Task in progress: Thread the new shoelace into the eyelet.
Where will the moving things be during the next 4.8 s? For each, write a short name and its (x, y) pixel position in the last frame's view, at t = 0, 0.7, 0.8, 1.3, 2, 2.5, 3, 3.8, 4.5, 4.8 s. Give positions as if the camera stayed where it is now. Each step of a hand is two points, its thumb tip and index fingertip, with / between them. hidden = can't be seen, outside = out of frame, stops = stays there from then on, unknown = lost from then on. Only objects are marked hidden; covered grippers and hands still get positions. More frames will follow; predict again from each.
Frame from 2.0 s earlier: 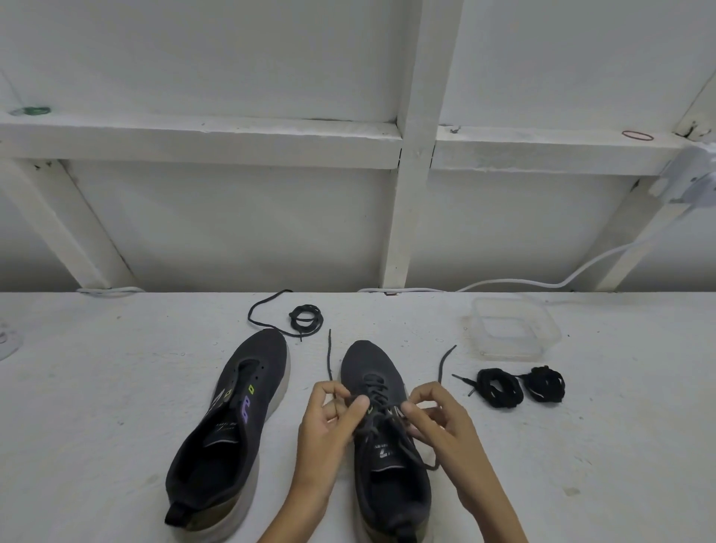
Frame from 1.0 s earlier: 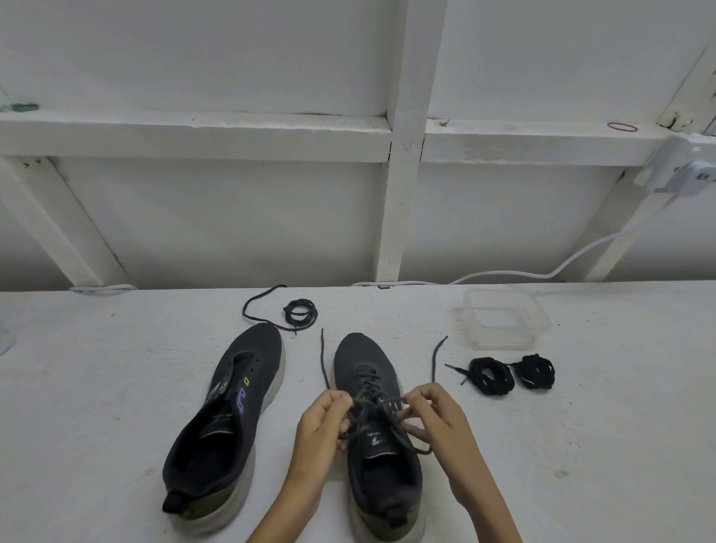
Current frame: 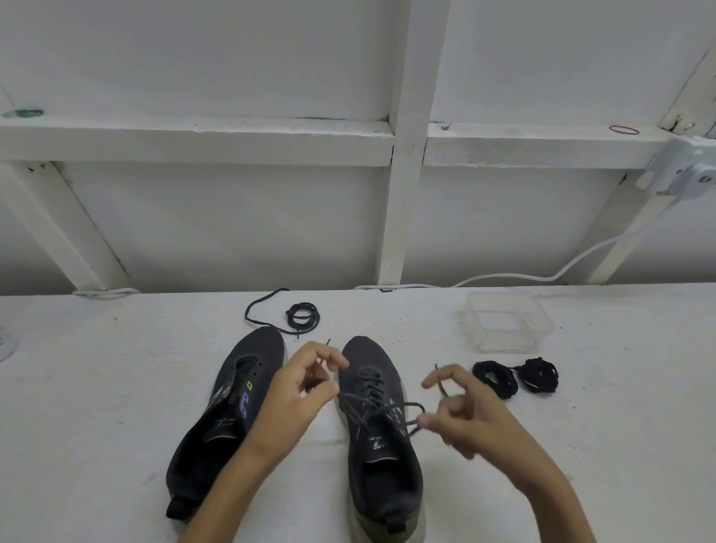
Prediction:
black laced sneaker: (380, 440) (381, 421) (382, 423) (383, 422) (378, 440) stops
dark gray shoelace: (380, 409) (367, 360) (379, 343) (384, 322) (395, 304) (389, 281) (390, 282) (399, 276) (388, 279) (383, 306)
left hand: (341, 385)/(348, 368) (411, 419)/(373, 355) (413, 424)/(373, 357) (413, 427)/(377, 360) (383, 283)/(397, 294) (387, 246)/(390, 267) (381, 251)/(390, 278) (402, 272)/(395, 282) (377, 285)/(378, 277) (318, 277)/(321, 277)
right hand: (414, 421)/(422, 391) (365, 356)/(375, 365) (372, 333)/(385, 341) (377, 292)/(385, 300) (399, 275)/(399, 272) (395, 229)/(416, 201) (391, 257)/(394, 250) (406, 264)/(397, 271) (391, 270)/(385, 279) (436, 304)/(447, 294)

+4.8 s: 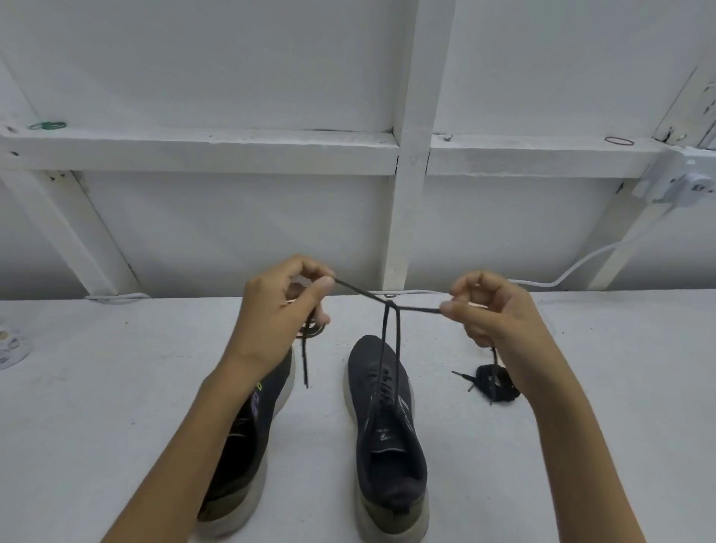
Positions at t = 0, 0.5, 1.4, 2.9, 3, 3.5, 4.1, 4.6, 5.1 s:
dark gray shoelace: (390, 307) (390, 401) (383, 405) (382, 408) (381, 409) (373, 405) (385, 385) (384, 382) (376, 392)
left hand: (329, 278)/(332, 279) (273, 348)/(273, 329) (354, 403)/(353, 410) (381, 407)/(377, 420) (376, 404)/(376, 420) (336, 378)/(345, 392) (369, 345)/(385, 357) (372, 374)/(380, 347) (387, 389)/(378, 381)
right hand: (442, 305)/(451, 296) (478, 401)/(484, 392) (427, 413)/(429, 419) (410, 403)/(409, 415) (409, 408)/(409, 419) (455, 402)/(446, 418) (405, 359)/(392, 372) (396, 383)/(380, 361) (385, 402)/(388, 350)

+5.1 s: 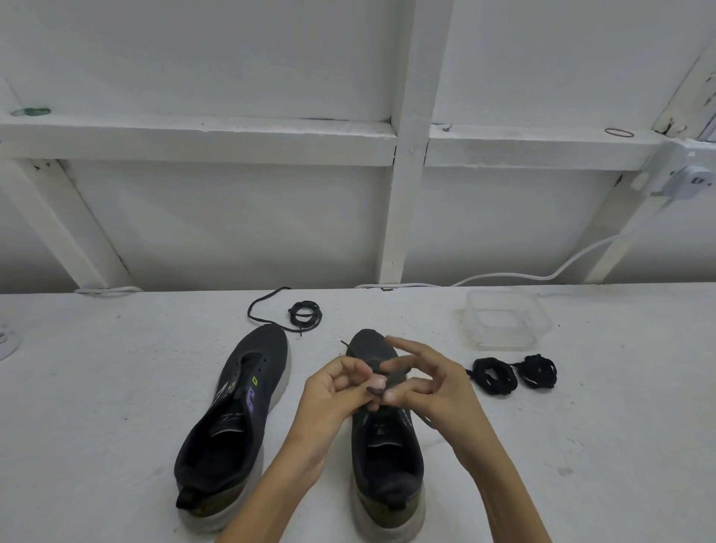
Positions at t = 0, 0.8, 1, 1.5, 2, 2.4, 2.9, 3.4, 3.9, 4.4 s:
black laced sneaker: (384, 433) (384, 433) (384, 433) (384, 433) (384, 433) (384, 433) (384, 433) (384, 433) (411, 417) (430, 407)
dark gray shoelace: (378, 392) (386, 391) (386, 394) (387, 402) (385, 401) (382, 406) (383, 412) (451, 416) stops
left hand: (385, 384)/(376, 376) (383, 394)/(386, 387) (382, 393)/(382, 392) (377, 399)/(382, 382) (377, 391)/(381, 393) (332, 395)/(339, 415) (312, 410)/(325, 422) (328, 429)/(330, 405) unknown
right hand: (382, 396)/(385, 344) (388, 377)/(394, 369) (392, 386)/(389, 384) (396, 410)/(405, 423) (396, 401)/(390, 408) (425, 405)/(423, 403) (445, 405)/(446, 408) (418, 416)/(416, 396) unknown

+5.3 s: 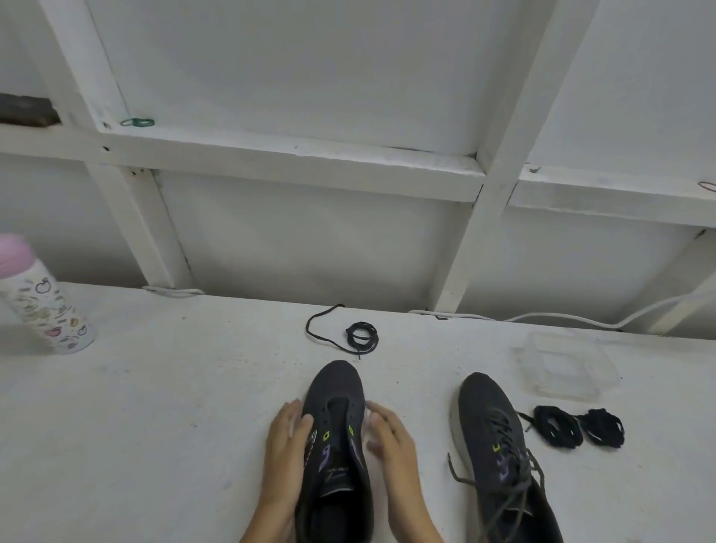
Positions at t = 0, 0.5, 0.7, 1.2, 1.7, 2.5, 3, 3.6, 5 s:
black shoelace: (357, 336) (356, 332) (355, 336) (368, 284) (282, 287) (325, 335) (324, 342) (292, 322) (291, 323)
left hand: (309, 417)/(300, 397) (328, 301)/(328, 287) (327, 303)/(337, 292) (226, 281)/(239, 280) (159, 251)/(156, 239) (354, 402)/(365, 375) (263, 355)/(262, 324) (303, 408)/(308, 404) (314, 409)/(318, 405)
right hand: (365, 414)/(362, 403) (361, 346)/(358, 345) (360, 350)/(354, 348) (494, 249)/(496, 248) (472, 294)/(474, 289) (345, 402)/(336, 403) (355, 422)/(345, 427) (366, 403)/(359, 404) (334, 402)/(326, 397)

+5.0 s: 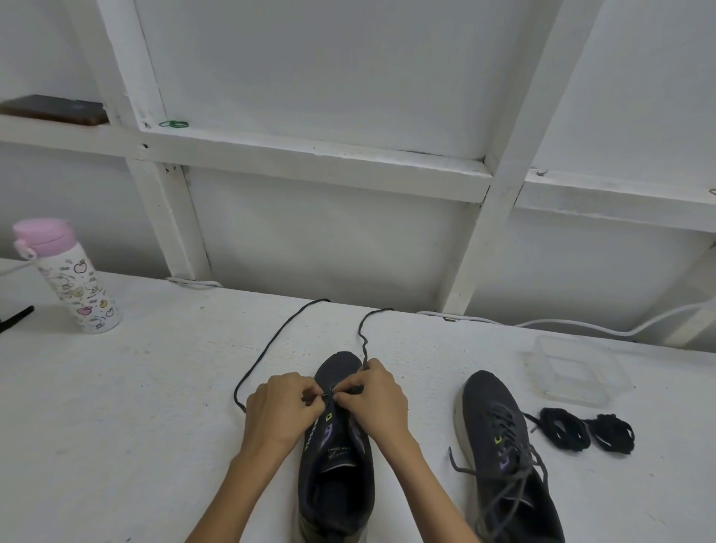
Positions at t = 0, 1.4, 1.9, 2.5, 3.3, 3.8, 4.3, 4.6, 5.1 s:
left hand: (320, 393)/(324, 390) (334, 400)/(336, 380) (346, 390)/(344, 390) (351, 394)/(355, 392) (352, 394)/(353, 391) (346, 388)/(346, 390) (329, 380)/(336, 388) (332, 382)/(338, 384) (338, 386)/(335, 369)
right hand: (339, 387)/(332, 383) (337, 390)/(342, 395) (368, 389)/(358, 384) (360, 395)/(356, 386) (365, 390)/(362, 388) (347, 399)/(353, 380) (353, 397)/(348, 379) (347, 375)/(342, 377) (345, 384)/(338, 382)

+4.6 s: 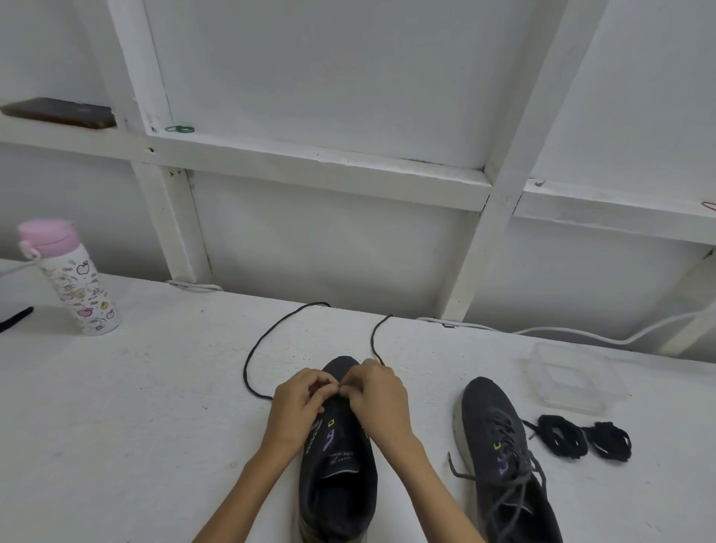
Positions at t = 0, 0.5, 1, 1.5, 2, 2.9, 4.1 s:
black shoelace: (302, 307) (304, 306) (304, 305) (303, 304) (353, 302) (340, 327) (364, 336)
left hand: (332, 386)/(338, 388) (339, 390)/(336, 373) (347, 394)/(339, 367) (359, 399)/(360, 383) (358, 401)/(354, 384) (362, 387)/(358, 387) (359, 391)/(360, 389)
right hand: (347, 380)/(342, 381) (345, 388)/(339, 386) (347, 387)/(340, 385) (353, 373)/(348, 374) (364, 248)/(365, 243) (339, 358)/(341, 365) (386, 319)/(386, 313)

